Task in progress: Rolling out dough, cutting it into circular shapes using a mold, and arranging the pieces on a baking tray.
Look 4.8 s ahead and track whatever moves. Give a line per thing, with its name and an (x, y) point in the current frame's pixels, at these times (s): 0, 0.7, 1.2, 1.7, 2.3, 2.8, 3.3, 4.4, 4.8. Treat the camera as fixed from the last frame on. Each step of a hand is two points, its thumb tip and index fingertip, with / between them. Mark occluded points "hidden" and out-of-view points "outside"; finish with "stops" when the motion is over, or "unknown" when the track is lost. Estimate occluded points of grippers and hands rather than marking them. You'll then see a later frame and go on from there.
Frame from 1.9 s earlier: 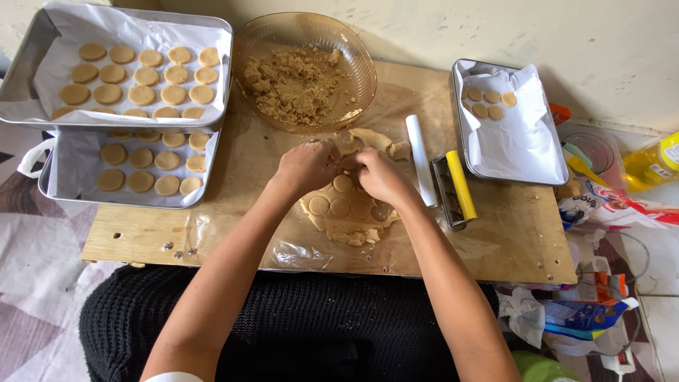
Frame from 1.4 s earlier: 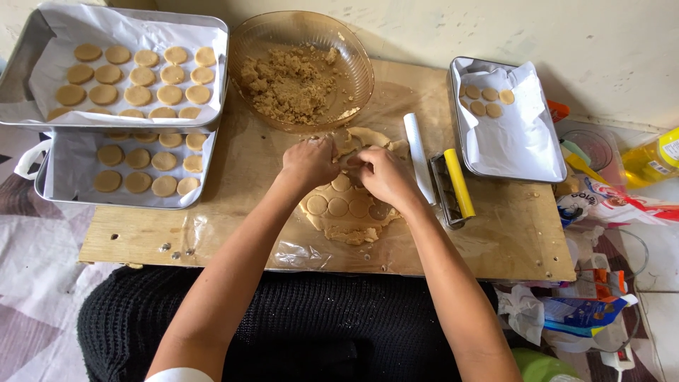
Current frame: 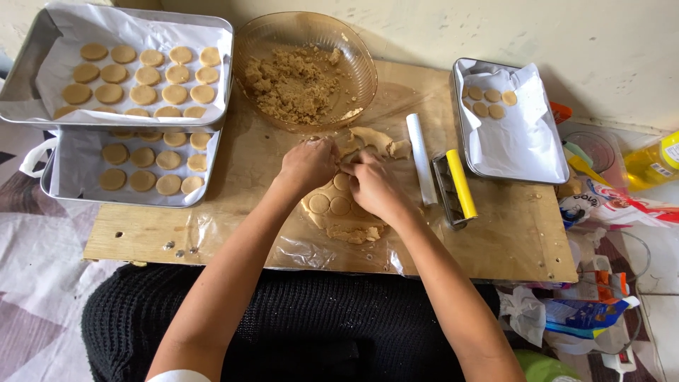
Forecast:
round dough cutout: (343, 181) (343, 182) (343, 182) (345, 173) (441, 125) (522, 100) (520, 94) (531, 104) (524, 108)
left hand: (329, 155)/(333, 158) (324, 147)/(333, 149) (330, 141)/(335, 143) (332, 143)/(338, 143) (441, 109)/(439, 127) (510, 88)/(505, 96) (512, 104)/(503, 97) (511, 101)/(505, 91) (501, 79)/(509, 67)
right hand: (352, 179)/(345, 174) (342, 190)/(344, 182) (340, 190)/(342, 184) (340, 176)/(342, 164) (432, 127)/(434, 118) (520, 94)/(525, 91) (531, 104)/(528, 91) (540, 96)/(533, 93) (530, 79)/(525, 72)

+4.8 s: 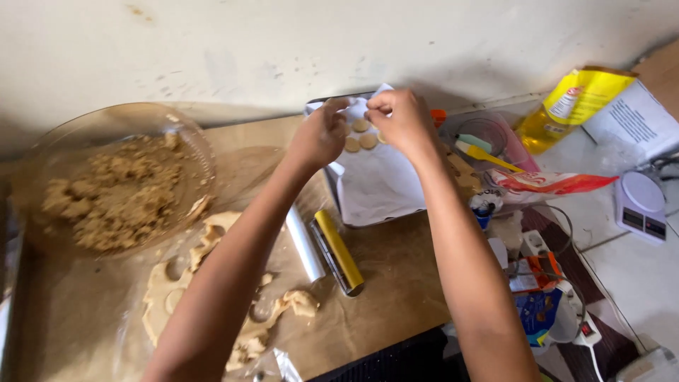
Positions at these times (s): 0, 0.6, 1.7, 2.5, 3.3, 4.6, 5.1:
round dough cutout: (179, 299) (179, 299) (179, 299) (179, 299) (179, 299) (171, 309) (151, 320)
left hand: (340, 122)/(349, 104) (177, 251)/(193, 232) (153, 307)/(146, 259) (161, 297)/(162, 292) (153, 291)/(161, 281) (131, 302)/(152, 288) (118, 312)/(151, 286)
right hand: (368, 113)/(363, 106) (228, 232)/(216, 220) (205, 283)/(202, 282) (196, 274)/(192, 268) (202, 266)/(193, 269) (183, 316)/(188, 295) (163, 322)/(166, 306)

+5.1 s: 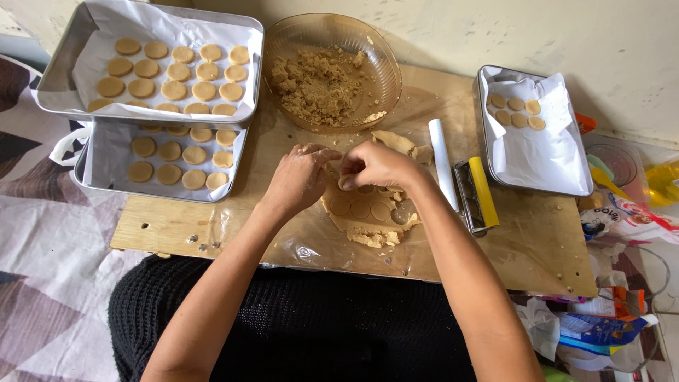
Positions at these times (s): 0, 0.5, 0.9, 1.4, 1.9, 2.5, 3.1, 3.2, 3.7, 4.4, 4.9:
round dough cutout: (347, 180) (381, 155) (518, 118) (554, 125) (513, 129) (508, 127) (506, 129) (506, 129) hidden hidden hidden
left hand: (320, 167)/(338, 160) (360, 157)/(371, 147) (494, 113)/(498, 107) (508, 123)/(504, 125) (482, 129)/(485, 139) (483, 130)/(490, 141) (491, 123)/(505, 131) (494, 117)/(508, 124) (421, 126)/(434, 124) (331, 196)/(345, 187) (329, 192)/(333, 190)
right hand: (342, 189)/(341, 180) (374, 162)/(371, 149) (503, 119)/(500, 108) (531, 124)/(533, 117) (486, 125)/(493, 122) (489, 127)/(491, 122) (506, 121)/(501, 115) (518, 111)/(511, 103) (459, 105)/(455, 95) (372, 191)/(355, 192) (359, 201)/(351, 195)

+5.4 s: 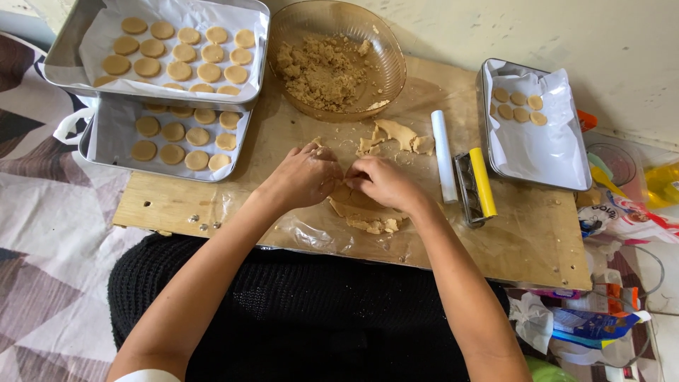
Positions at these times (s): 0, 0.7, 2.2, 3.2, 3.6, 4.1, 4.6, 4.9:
left hand: (333, 185)/(336, 180) (341, 184)/(348, 183) (359, 188)/(365, 190) (371, 182)/(372, 183) (370, 180)/(370, 179) (369, 172)/(369, 173) stops
right hand: (360, 189)/(350, 183) (374, 162)/(366, 156) (402, 195)/(390, 185) (397, 190)/(398, 190) (393, 187)/(394, 186) (396, 203)/(385, 196) (380, 207)/(383, 202) (376, 210)/(378, 201)

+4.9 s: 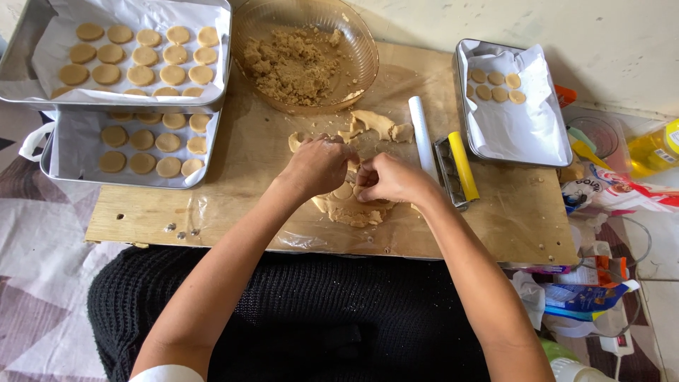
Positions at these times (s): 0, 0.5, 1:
round dough cutout: (363, 191) (363, 188) (382, 148)
left hand: (345, 162)/(348, 163) (346, 163)/(353, 167) (372, 146)/(372, 139)
right hand: (359, 203)/(361, 193) (357, 196)/(361, 191) (384, 147)/(379, 136)

